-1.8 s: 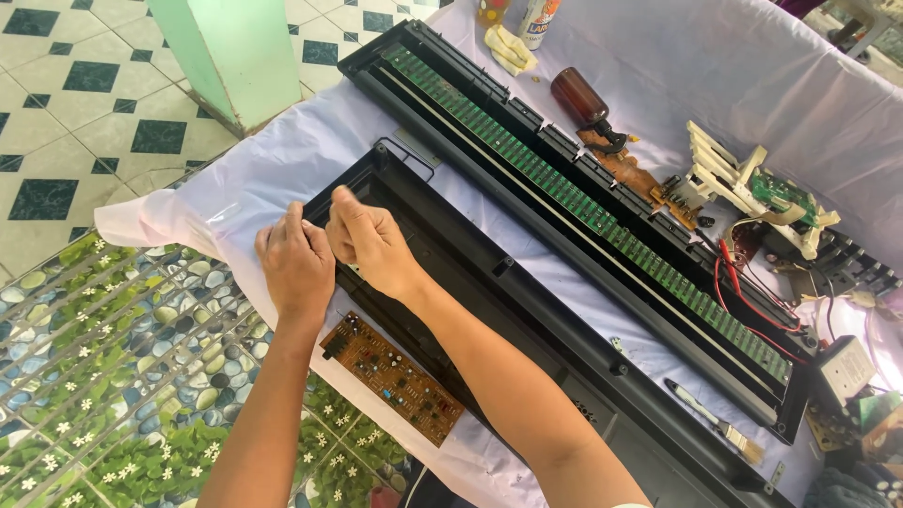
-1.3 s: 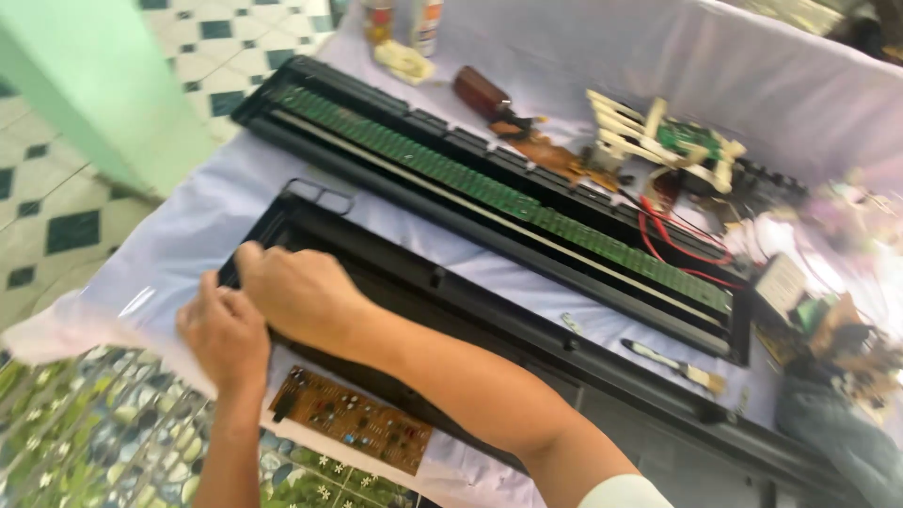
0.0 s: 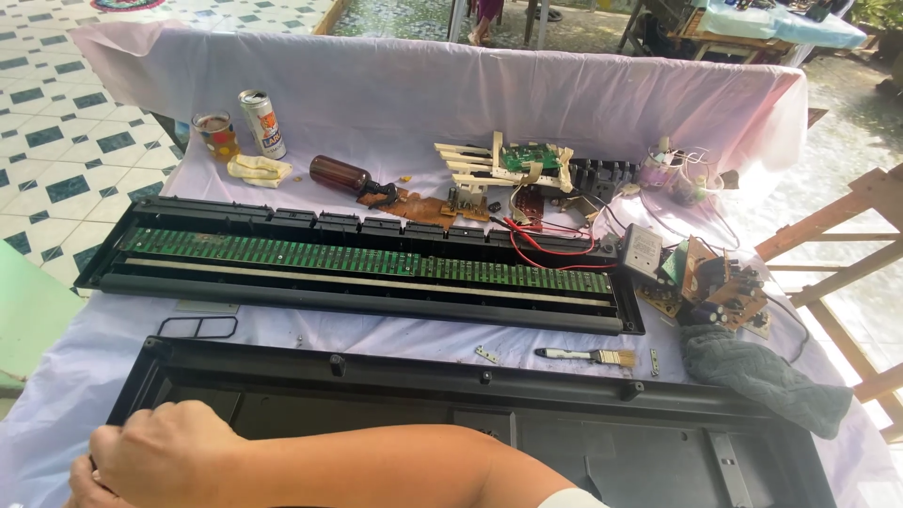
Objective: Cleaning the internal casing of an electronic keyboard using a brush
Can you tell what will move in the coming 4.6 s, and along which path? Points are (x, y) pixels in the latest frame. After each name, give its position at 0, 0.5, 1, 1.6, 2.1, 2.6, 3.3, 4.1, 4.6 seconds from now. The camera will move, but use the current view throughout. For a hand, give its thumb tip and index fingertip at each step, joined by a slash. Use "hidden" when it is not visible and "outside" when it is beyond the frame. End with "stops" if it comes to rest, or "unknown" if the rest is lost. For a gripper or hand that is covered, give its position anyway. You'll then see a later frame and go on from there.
metal tweezers: hidden hidden hidden hidden hidden (266, 408) (286, 400) hidden hidden
right hand: (77, 467)/(139, 479) (99, 469)/(119, 464) (101, 467)/(137, 449) (124, 475)/(103, 478) (116, 469)/(114, 447) (173, 460)/(163, 459) (213, 457)/(191, 456) (359, 309)/(352, 314) (349, 341)/(340, 344)

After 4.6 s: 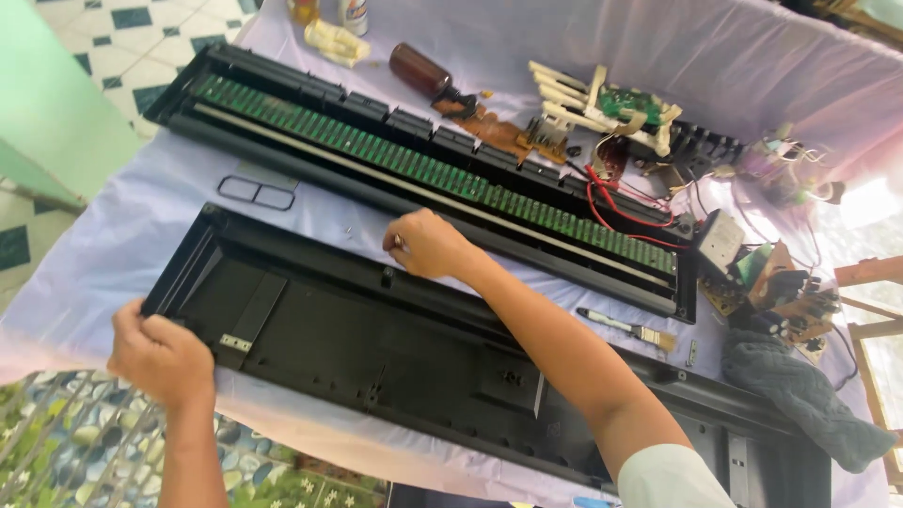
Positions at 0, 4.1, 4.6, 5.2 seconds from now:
brown circuit board: hidden hidden outside (105, 235)
empty black keyboard casing: (487, 370) (484, 346) (484, 346) (483, 354)

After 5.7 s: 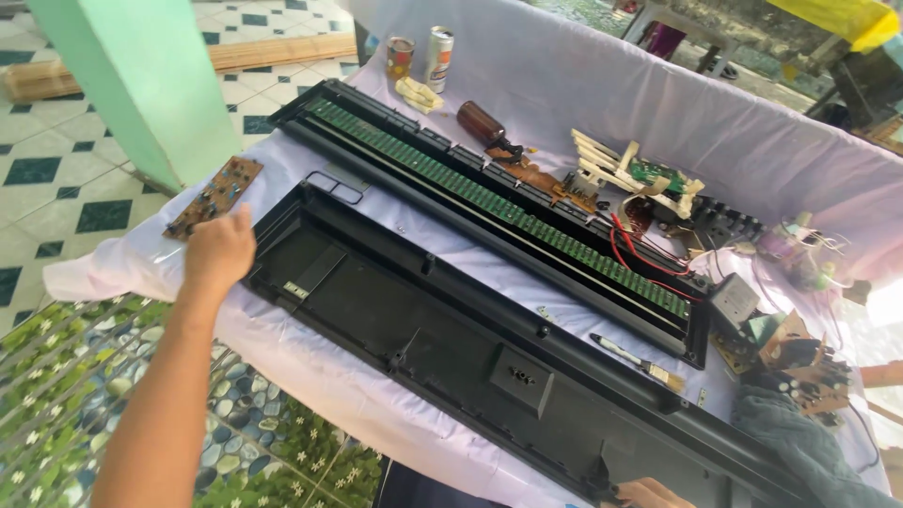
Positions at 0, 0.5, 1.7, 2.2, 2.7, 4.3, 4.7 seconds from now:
empty black keyboard casing: (501, 370) (520, 371) (515, 388) (511, 392) (511, 391) hidden hidden
metal tweezers: hidden hidden (371, 310) hidden hidden (649, 380) (649, 380)
small perforated metal plate: (296, 291) (296, 291) (285, 314) (406, 219) (426, 234) stops
left hand: (242, 214)/(239, 229) (257, 234)/(251, 263) (235, 247)/(240, 280) stops
right hand: (613, 507)/(603, 496) (425, 366)/(422, 360) (290, 313)/(293, 310) (405, 219)/(407, 217) (425, 234)/(429, 230) (645, 415)/(636, 403) (670, 370)/(677, 358)

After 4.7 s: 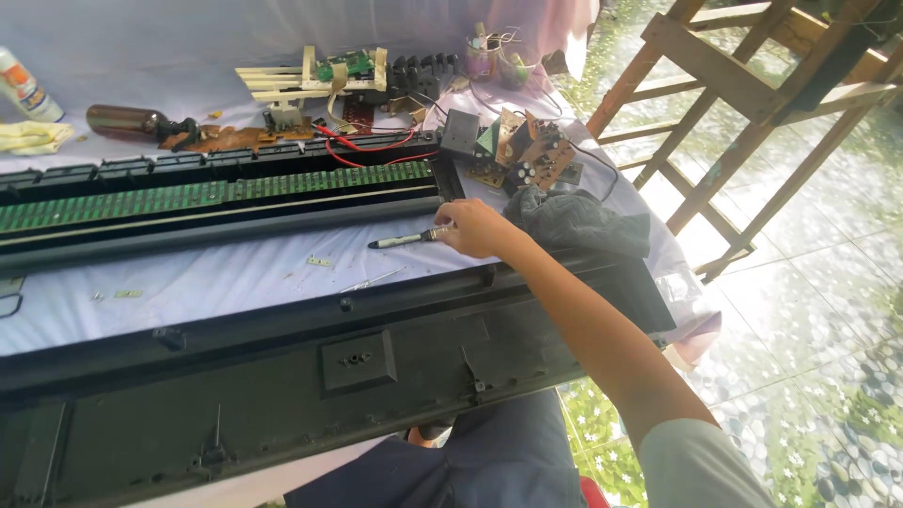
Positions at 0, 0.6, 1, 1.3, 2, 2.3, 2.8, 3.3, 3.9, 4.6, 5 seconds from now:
small paintbrush: (420, 237) (424, 209) (337, 214) (148, 342) (90, 386) (99, 386) (135, 365) (3, 444) outside outside outside
empty black keyboard casing: hidden (340, 348) (351, 344) (338, 352) (334, 365) (321, 370) (317, 373) (325, 366) stops
right hand: (436, 237)/(439, 223) (433, 228)/(430, 212) (309, 249)/(311, 250) (92, 369)/(99, 371) (28, 428)/(37, 420) (31, 431)/(46, 427) (82, 404)/(88, 399) outside outside outside outside

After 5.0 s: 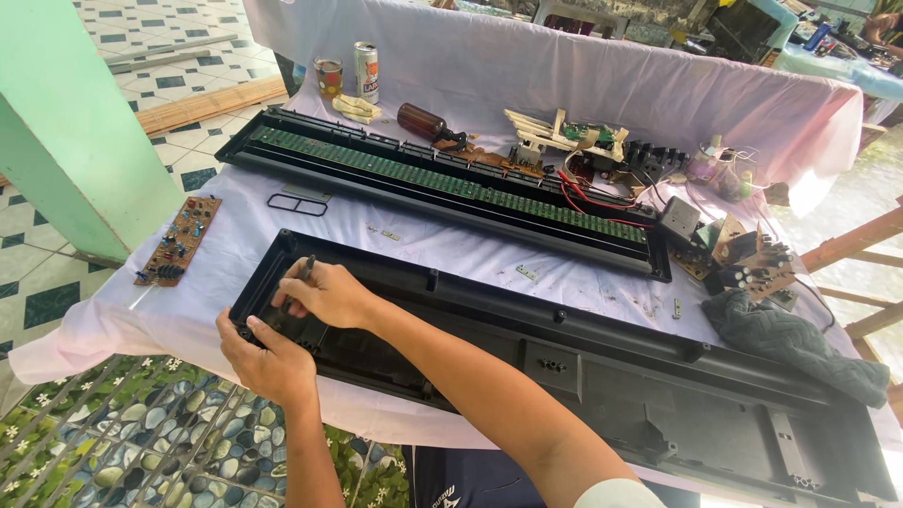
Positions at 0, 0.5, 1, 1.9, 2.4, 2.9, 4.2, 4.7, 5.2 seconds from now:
small paintbrush: (296, 286) (296, 273) (302, 265) (306, 264) (308, 259) (308, 256) (295, 272) (284, 266) (282, 270)
right hand: (282, 285)/(279, 298) (283, 269)/(284, 269) (291, 251)/(293, 263) (291, 258)/(299, 272) (294, 261)/(305, 262) (292, 259)/(301, 256) (287, 257)/(290, 262) (268, 271)/(271, 272) (265, 275)/(269, 277)

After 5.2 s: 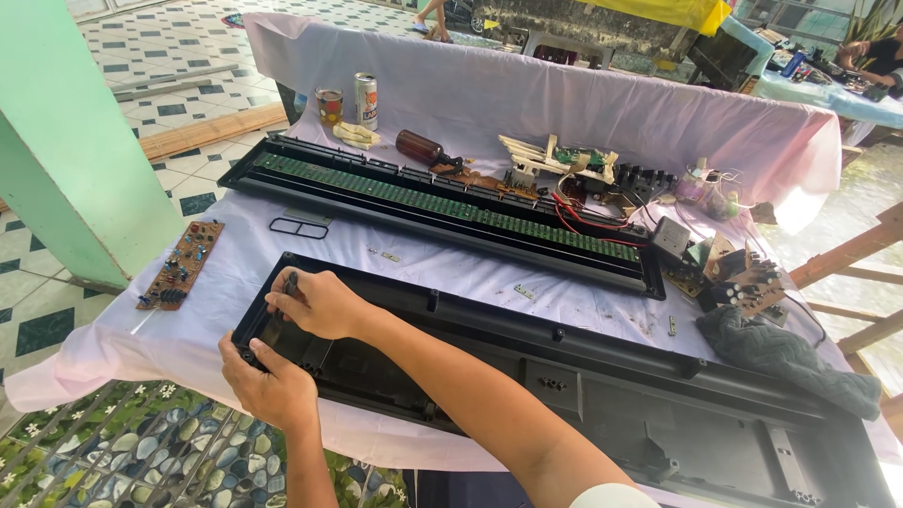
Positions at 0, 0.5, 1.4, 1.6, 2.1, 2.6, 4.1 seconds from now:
small paintbrush: (286, 294) (287, 301) (296, 282) (298, 282) (297, 296) (295, 312) (280, 297)
right hand: (270, 298)/(274, 301) (274, 287)/(276, 298) (280, 276)/(285, 279) (286, 281)/(290, 278) (282, 296)/(283, 303) (284, 307)/(282, 321) (272, 292)/(265, 298)

